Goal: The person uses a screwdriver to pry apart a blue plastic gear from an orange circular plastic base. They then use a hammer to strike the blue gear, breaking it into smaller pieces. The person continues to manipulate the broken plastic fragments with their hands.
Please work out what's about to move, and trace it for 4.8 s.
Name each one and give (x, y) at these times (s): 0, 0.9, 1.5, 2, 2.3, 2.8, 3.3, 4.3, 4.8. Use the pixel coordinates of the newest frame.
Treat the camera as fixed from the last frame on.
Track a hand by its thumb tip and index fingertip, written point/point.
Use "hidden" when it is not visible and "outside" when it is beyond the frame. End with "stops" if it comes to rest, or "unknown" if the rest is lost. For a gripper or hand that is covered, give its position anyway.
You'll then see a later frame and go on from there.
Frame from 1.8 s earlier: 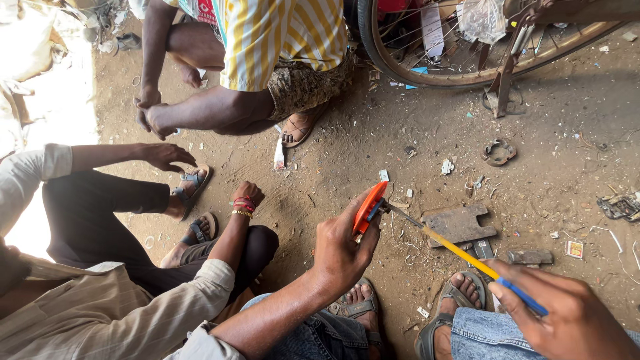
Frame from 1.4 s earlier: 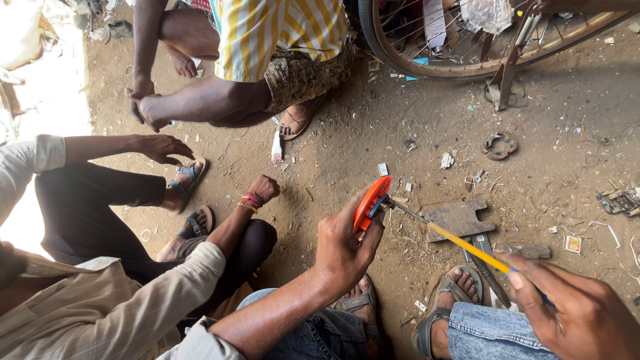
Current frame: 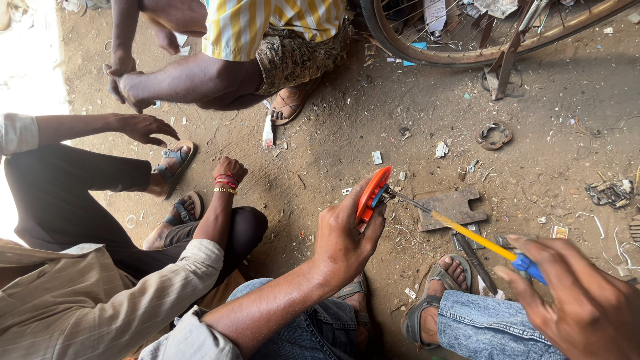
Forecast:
orange round plastic base with blue centre: (373, 195) (398, 215) (431, 251) (429, 259) (432, 261) (431, 263) (431, 266) (429, 265) (428, 270)
yellow screwdriver with blue handle: (478, 239) (503, 252) (477, 246) (469, 264) (473, 259) (476, 265) (465, 268) (469, 258) (472, 266)
left hand: (382, 211)/(378, 171) (403, 233)/(400, 195) (441, 260)/(437, 229) (442, 263)/(438, 233) (448, 268)/(442, 240) (442, 266)/(440, 239) (439, 269)/(439, 242) (443, 269)/(439, 242) (443, 256)/(449, 239)
right hand: (515, 280)/(525, 247) (523, 277)/(518, 248) (458, 256)/(464, 241) (468, 269)/(450, 253) (471, 266)/(458, 255) (471, 271)/(459, 250) (482, 266)/(461, 254) (465, 268)/(453, 256) (464, 276)/(452, 262)

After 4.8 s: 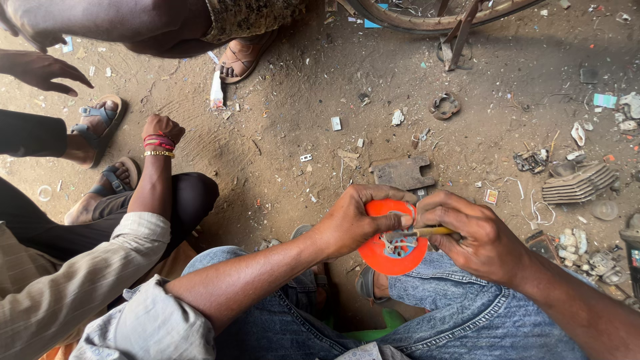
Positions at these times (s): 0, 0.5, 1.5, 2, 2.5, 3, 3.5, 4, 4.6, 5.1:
orange round plastic base with blue centre: (393, 237) (390, 237) (390, 223) (354, 175) (362, 185) (361, 191) (360, 176) (360, 168) (353, 148) (346, 134)
yellow screwdriver with blue handle: (434, 231) (430, 233) (433, 225) (425, 155) (419, 155) (426, 156) (419, 154) (411, 174) (437, 127) (456, 186)
short white wire piece: (412, 213) (410, 211) hidden hidden (387, 168) (389, 170) hidden hidden hidden hidden
left hand: (408, 223)/(413, 207) (404, 217)/(404, 215) (404, 203)/(405, 202) (364, 155)/(363, 155) (376, 170)/(375, 167) (371, 173)/(374, 159) (358, 172)/(362, 133) (359, 170)/(356, 152) (350, 149)/(348, 134) (342, 153)/(341, 87)
right hand: (426, 241)/(417, 228) (423, 245)/(415, 224) (435, 214)/(419, 213) (409, 163)/(420, 154) (398, 167)/(391, 157) (404, 173)/(398, 171) (412, 163)/(411, 160) (410, 183)/(410, 174) (430, 128)/(421, 123) (468, 218)/(462, 181)

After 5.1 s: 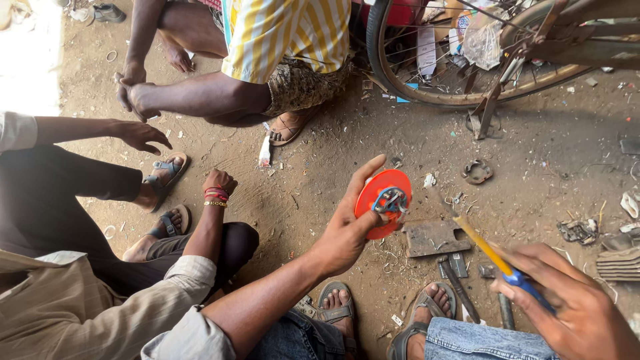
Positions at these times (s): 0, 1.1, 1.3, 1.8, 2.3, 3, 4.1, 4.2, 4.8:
orange round plastic base with blue centre: (384, 204) (377, 199) (378, 200) (380, 202) (380, 207) (384, 210) (383, 211) (392, 213) (401, 221)
yellow screwdriver with blue handle: (495, 259) (474, 259) (475, 260) (476, 262) (471, 267) (475, 257) (477, 257) (480, 258) (485, 262)
left hand: (379, 222)/(380, 162) (373, 227)/(384, 163) (375, 227)/(383, 164) (380, 228)/(383, 162) (379, 232)/(388, 169) (376, 237)/(390, 171) (381, 239)/(385, 181) (390, 237)/(397, 173) (401, 246)/(407, 180)
right hand: (510, 294)/(502, 255) (509, 296)/(506, 269) (508, 296)/(502, 268) (506, 296)/(503, 274) (508, 301)/(504, 278) (515, 289)/(514, 272) (513, 289)/(518, 274) (513, 285)/(519, 271) (520, 292)/(523, 276)

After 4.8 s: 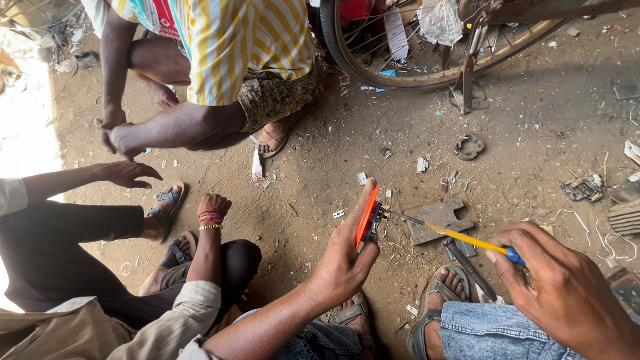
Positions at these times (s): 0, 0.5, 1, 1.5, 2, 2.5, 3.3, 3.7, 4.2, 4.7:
orange round plastic base with blue centre: (368, 216) (376, 221) (387, 237) (409, 251) (384, 234) (383, 239) (360, 220) (369, 226) (369, 228) (369, 232)
yellow screwdriver with blue handle: (467, 239) (472, 244) (505, 241) (443, 253) (407, 229) (415, 244) (419, 213) (411, 232) (412, 240) (416, 242)
left hand: (373, 241)/(366, 175) (377, 252)/(372, 187) (390, 248)/(393, 206) (400, 261)/(391, 227) (382, 239)/(381, 208) (379, 237)/(380, 219) (357, 218)/(356, 199) (372, 232)/(366, 208) (368, 239)/(359, 191) (371, 245)/(370, 191)
right hand: (505, 264)/(505, 247) (491, 269)/(493, 244) (486, 249)/(500, 240) (448, 242)/(437, 243) (425, 226)/(404, 222) (418, 236)/(402, 227) (406, 227)/(408, 213) (401, 242)/(395, 230) (410, 240)/(399, 228) (412, 240)/(399, 230)

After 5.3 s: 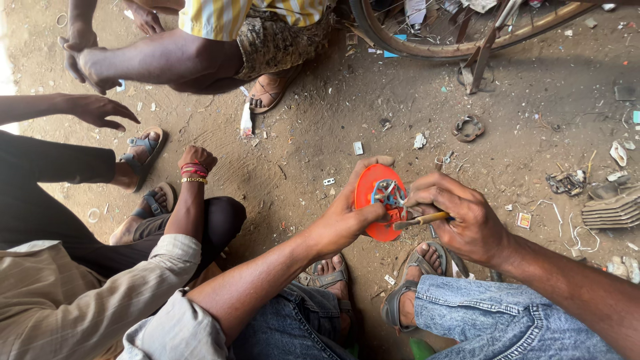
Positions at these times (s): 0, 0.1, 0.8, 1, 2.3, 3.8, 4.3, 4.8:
orange round plastic base with blue centre: (380, 202) (379, 199) (381, 201) (381, 201) (387, 206) (348, 182) stops
yellow screwdriver with blue handle: (426, 218) (430, 214) (428, 208) (428, 205) (429, 186) (440, 217) (443, 222) (439, 222)
left hand: (381, 213)/(389, 160) (378, 211)/(386, 160) (381, 214)/(389, 162) (381, 215)/(389, 160) (382, 220)/(400, 168) (330, 154)/(362, 140) (337, 162)/(362, 144) (342, 167)/(361, 154)
right hand: (421, 211)/(410, 203) (426, 213)/(410, 202) (408, 217)/(408, 200) (410, 217)/(406, 197) (410, 206)/(412, 187) (476, 244)/(466, 220) (479, 247)/(468, 222) (481, 250)/(468, 224)

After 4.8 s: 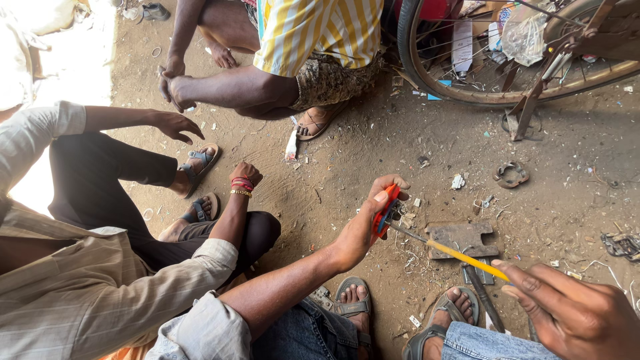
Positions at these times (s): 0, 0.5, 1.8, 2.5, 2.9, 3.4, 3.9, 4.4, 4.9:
orange round plastic base with blue centre: (386, 210) (385, 213) (387, 213) (385, 211) (385, 211) (385, 213) (382, 217) (381, 221) (381, 225)
yellow screwdriver with blue handle: (476, 263) (475, 262) (475, 265) (478, 265) (476, 267) (466, 271) (464, 265) stops
left hand: (385, 195)/(404, 185) (383, 195)/(403, 186) (386, 196)/(407, 185) (383, 195)/(405, 184) (386, 196)/(406, 185) (384, 205)/(403, 191) (382, 204)/(398, 197) stops
right hand: (521, 299)/(507, 270) (530, 303)/(501, 268) (518, 298)/(513, 275) (516, 298)/(507, 273) (513, 298)/(505, 274) (511, 314)/(486, 277) (525, 309)/(497, 269) (516, 301)/(518, 275) (517, 302)/(515, 269)

